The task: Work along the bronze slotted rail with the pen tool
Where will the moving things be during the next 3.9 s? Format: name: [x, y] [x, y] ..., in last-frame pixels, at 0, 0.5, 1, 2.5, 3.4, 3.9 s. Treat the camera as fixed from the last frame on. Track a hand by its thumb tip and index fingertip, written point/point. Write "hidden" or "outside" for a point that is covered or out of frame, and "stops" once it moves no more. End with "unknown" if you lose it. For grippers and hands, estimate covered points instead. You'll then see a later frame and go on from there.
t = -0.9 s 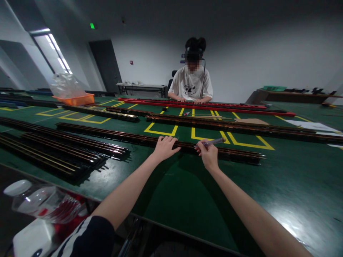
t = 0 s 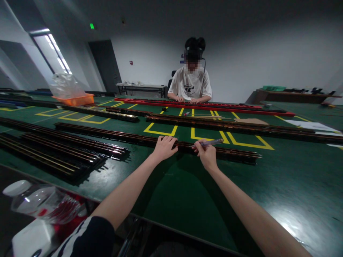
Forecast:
bronze slotted rail: [154, 141] [150, 141] [146, 141] [143, 140] [141, 140] [140, 140]

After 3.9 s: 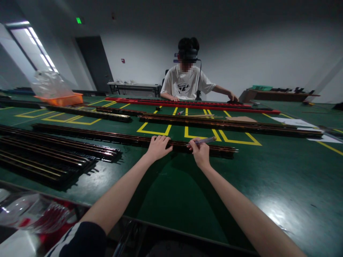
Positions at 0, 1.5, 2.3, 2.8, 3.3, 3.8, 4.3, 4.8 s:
bronze slotted rail: [133, 141] [133, 140] [133, 140] [131, 140] [130, 140] [126, 140] [122, 139] [122, 139]
left hand: [173, 146]/[170, 141] [173, 145]/[172, 141] [173, 145]/[173, 140] [170, 144]/[170, 140] [170, 144]/[172, 140] [167, 144]/[171, 140] [164, 143]/[171, 140] [169, 145]/[171, 140]

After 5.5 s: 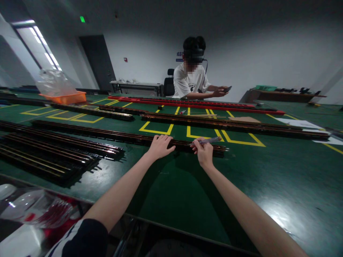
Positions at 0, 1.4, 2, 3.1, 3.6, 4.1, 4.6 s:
bronze slotted rail: [125, 138] [124, 138] [120, 137] [113, 136] stops
left hand: [175, 146]/[173, 140] [176, 145]/[173, 141] [172, 144]/[173, 140] [167, 143]/[174, 140] [173, 146]/[174, 140] [176, 146]/[174, 140] [176, 146]/[174, 140]

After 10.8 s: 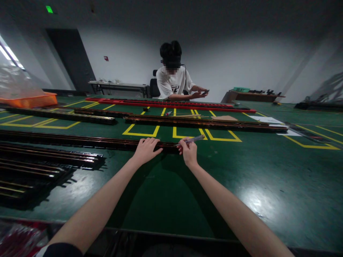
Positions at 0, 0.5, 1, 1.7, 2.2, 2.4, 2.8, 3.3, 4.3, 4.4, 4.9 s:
grey pen tool: [191, 141] [191, 141] [189, 141] [189, 142] [192, 141] [192, 141] [192, 141] [193, 140] [187, 145] [185, 145] [180, 146]
bronze slotted rail: [78, 140] [75, 141] [74, 141] [72, 142] [71, 141] [71, 141] [71, 141] [71, 141] [70, 140] [69, 140] [76, 141]
left hand: [162, 148]/[159, 142] [162, 148]/[160, 142] [158, 146]/[160, 141] [156, 145]/[160, 141] [155, 145]/[159, 141] [155, 145]/[159, 141] [155, 145]/[159, 141] [155, 145]/[159, 140] [147, 147]/[143, 140] [148, 147]/[144, 141] [158, 149]/[152, 143]

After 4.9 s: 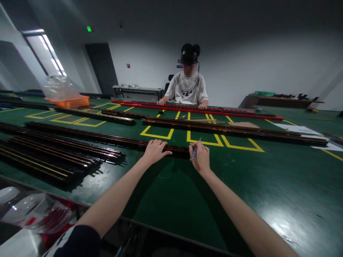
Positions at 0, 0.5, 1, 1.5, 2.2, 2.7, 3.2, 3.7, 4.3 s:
grey pen tool: [195, 151] [189, 156] [189, 154] [189, 154] [190, 154] [188, 154] [191, 154] [186, 154] [190, 154]
bronze slotted rail: [105, 138] [107, 139] [111, 139] [118, 141] [121, 142] [125, 142] [134, 143] [136, 143] [145, 145]
right hand: [190, 145]/[189, 148] [179, 151]/[185, 152] [182, 152]/[186, 152] [191, 154]/[188, 152] [186, 152]/[188, 152] [190, 155]/[187, 152] [191, 154]/[189, 152] [189, 157]/[184, 152] [188, 154]/[187, 152]

